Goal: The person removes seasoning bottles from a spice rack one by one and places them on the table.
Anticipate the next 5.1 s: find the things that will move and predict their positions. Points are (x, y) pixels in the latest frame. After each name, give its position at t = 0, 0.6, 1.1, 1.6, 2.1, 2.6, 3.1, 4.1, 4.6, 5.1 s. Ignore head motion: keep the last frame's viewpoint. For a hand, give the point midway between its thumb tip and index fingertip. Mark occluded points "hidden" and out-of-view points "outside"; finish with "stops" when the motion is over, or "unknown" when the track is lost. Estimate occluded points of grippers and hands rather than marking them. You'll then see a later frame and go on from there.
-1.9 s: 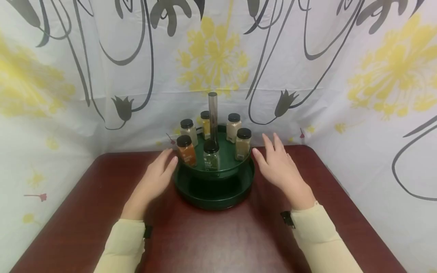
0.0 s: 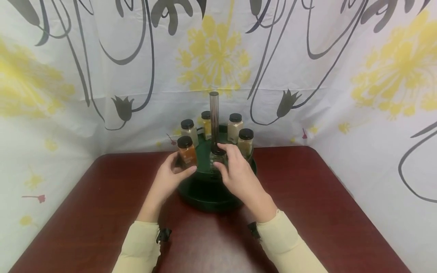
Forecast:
green herb jar with black lid: (217, 158) (223, 154) (233, 150) (242, 148) (242, 152) (245, 185) (255, 209) (259, 219) stops
right hand: (220, 155) (227, 146) (237, 140) (247, 138) (247, 143) (245, 176) (256, 203) (260, 211) (255, 209) (246, 202)

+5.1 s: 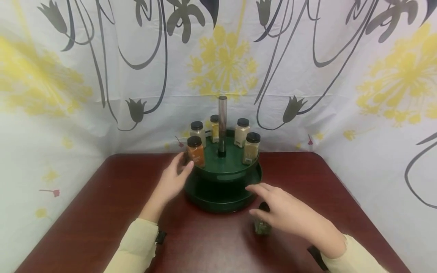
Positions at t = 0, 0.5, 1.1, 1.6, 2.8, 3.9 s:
orange spice jar with black lid: (196, 152) (196, 152) (196, 152) (193, 152) (204, 156) (228, 152)
right hand: (252, 201) (227, 177) (206, 145) (194, 140) (202, 145) (225, 144)

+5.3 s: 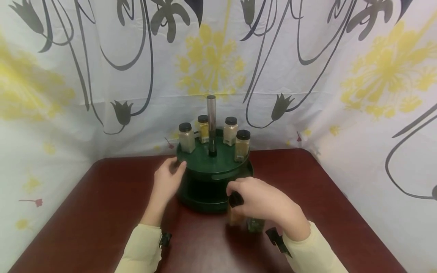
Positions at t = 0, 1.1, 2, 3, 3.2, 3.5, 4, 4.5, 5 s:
orange spice jar with black lid: (236, 210) (235, 218) stops
left hand: (185, 160) (184, 157) (191, 163) (232, 186) (232, 185) (209, 178) (184, 162) (187, 162) (189, 163)
right hand: (235, 203) (235, 211) (233, 214) (226, 186) (227, 186) (232, 182) (244, 169) (244, 166) (218, 152)

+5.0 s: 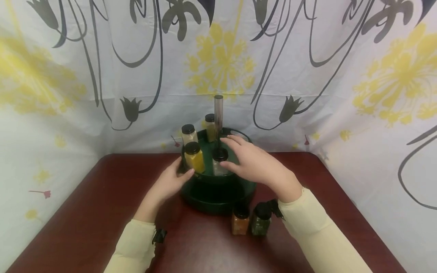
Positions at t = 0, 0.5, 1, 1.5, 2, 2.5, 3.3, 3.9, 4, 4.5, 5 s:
white seasoning jar with black lid: (220, 162) (219, 163) (224, 159) (221, 163) (218, 184) (216, 203) (216, 221) (218, 223) stops
right hand: (225, 153) (217, 157) (222, 149) (219, 152) (215, 172) (212, 194) (216, 216) (218, 218) stops

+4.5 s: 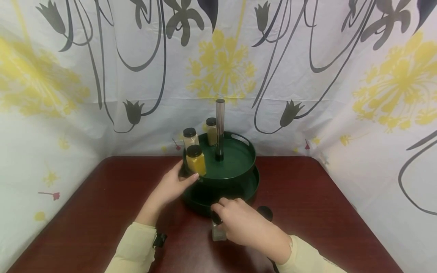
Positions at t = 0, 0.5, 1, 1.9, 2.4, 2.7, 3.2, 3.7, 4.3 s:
yellow spice jar with black lid: (196, 161) (196, 161) (196, 161) (196, 161) (196, 161) (196, 161) (196, 161) (196, 161) (228, 167)
left hand: (197, 166) (197, 166) (197, 168) (200, 175) (195, 171) (194, 169) (197, 168) stops
right hand: (220, 221) (220, 222) (220, 222) (220, 199) (227, 195) (237, 189) (248, 181) (237, 157) (228, 159)

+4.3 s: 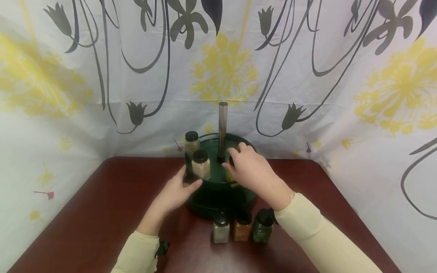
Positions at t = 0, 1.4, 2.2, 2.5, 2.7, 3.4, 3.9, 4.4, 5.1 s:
yellow spice jar with black lid: (231, 169) (216, 181) (206, 203) (204, 209) (204, 212) (204, 226) stops
right hand: (230, 161) (218, 168) (208, 191) (204, 198) (203, 201) (202, 218) (197, 220) (198, 218) (211, 199)

